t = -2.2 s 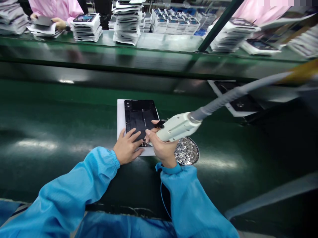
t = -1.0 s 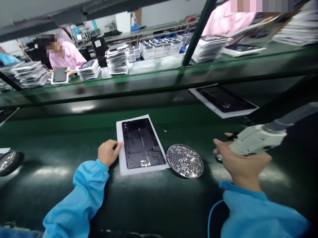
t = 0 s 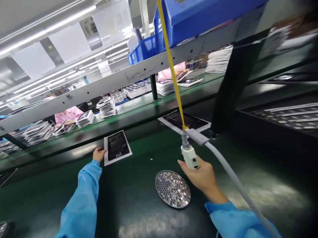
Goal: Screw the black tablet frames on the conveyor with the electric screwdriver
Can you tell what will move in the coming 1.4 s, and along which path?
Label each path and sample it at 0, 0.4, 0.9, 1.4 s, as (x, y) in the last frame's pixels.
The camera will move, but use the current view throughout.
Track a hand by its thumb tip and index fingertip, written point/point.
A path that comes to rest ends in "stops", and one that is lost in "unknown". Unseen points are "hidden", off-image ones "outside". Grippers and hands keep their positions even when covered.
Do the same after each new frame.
pale green electric screwdriver: (190, 157) (193, 159) (194, 150) (176, 148)
black tablet frame on white sheet: (117, 145) (111, 148) stops
left hand: (106, 149)/(103, 148) (118, 166)/(119, 165) (123, 170)/(124, 167) (123, 170)/(124, 167)
right hand: (180, 160)/(183, 159) (179, 161)/(186, 162) (176, 162)/(184, 163) (169, 167)/(173, 172)

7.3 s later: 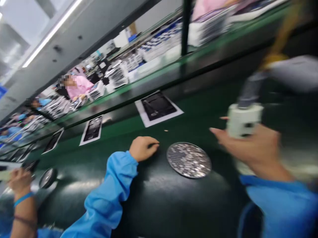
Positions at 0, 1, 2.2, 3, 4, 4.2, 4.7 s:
pale green electric screwdriver: (243, 126) (209, 114) (237, 114) (248, 115) (265, 116) (257, 116) (238, 117)
black tablet frame on white sheet: (158, 106) (153, 106) (152, 144) stops
round metal screw tray: (189, 160) (189, 160) (193, 153) (203, 149) (202, 134) (199, 134) (188, 139)
left hand: (161, 146)/(163, 144) (146, 121)/(148, 121) (196, 168)/(199, 138) (213, 164)/(208, 131) (208, 149)/(197, 124) (208, 147)/(197, 122) (193, 130)/(175, 121)
right hand: (213, 128)/(225, 125) (203, 124)/(207, 114) (224, 118)/(230, 106) (233, 123)/(239, 119) (238, 122)/(249, 127) (236, 122)/(246, 126) (224, 123)/(230, 121)

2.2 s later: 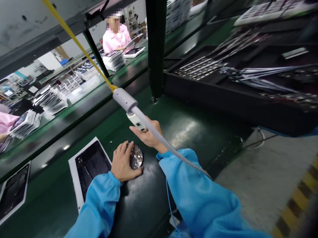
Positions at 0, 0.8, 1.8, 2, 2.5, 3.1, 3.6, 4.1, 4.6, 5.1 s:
pale green electric screwdriver: (138, 122) (144, 120) (149, 118) (147, 119) (141, 122) (143, 121) (149, 121) (131, 132) stops
black tablet frame on white sheet: (92, 169) (92, 169) (92, 169) (92, 169) (92, 169) (92, 169) (92, 172) (95, 175) stops
round metal screw tray: (133, 157) (137, 150) (133, 138) (133, 139) (128, 146) (138, 160) stops
left hand: (141, 166)/(134, 142) (147, 157)/(135, 135) (142, 147)/(128, 132) (142, 146)/(129, 130) (128, 138)/(117, 134) (129, 169)/(128, 162) (112, 191)/(119, 183) (105, 188)/(103, 186) (110, 184)/(108, 185) (107, 183)/(106, 183)
right hand: (132, 127)/(134, 117) (140, 127)/(142, 123) (142, 126)/(147, 126) (141, 126)/(146, 126) (137, 128)/(140, 125) (138, 128)/(143, 128) (135, 130)/(141, 128) (117, 144)/(120, 138) (117, 145)/(120, 140) (117, 146)/(120, 141)

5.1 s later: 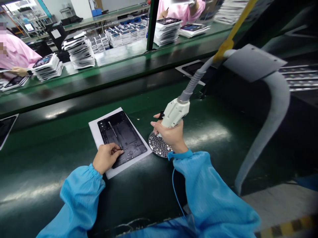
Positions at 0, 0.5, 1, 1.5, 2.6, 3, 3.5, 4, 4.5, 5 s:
pale green electric screwdriver: (174, 114) (185, 114) (186, 115) (172, 122) (182, 120) (182, 117) (177, 119) (169, 124) (146, 131) (157, 128)
left hand: (121, 151)/(120, 152) (131, 155)/(130, 158) (131, 155)/(128, 158) (134, 156)/(133, 158) (134, 157)/(136, 156) (133, 156)/(135, 155) (132, 156)/(134, 155) (134, 155)/(133, 148) stops
right hand: (152, 121)/(155, 118) (154, 122)/(159, 117) (153, 123)/(159, 119) (139, 133)/(144, 127) (145, 132)/(149, 126) (152, 127)/(157, 119) (150, 128)/(154, 122) (138, 134)/(141, 126) (124, 140)/(127, 135) (129, 137)/(131, 131)

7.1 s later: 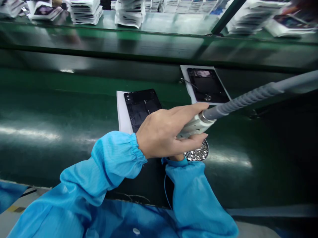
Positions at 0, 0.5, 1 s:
pale green electric screwdriver: (194, 126) (194, 126) (216, 124)
left hand: (201, 132)/(212, 110) (198, 131)/(207, 109) (178, 124)/(176, 119)

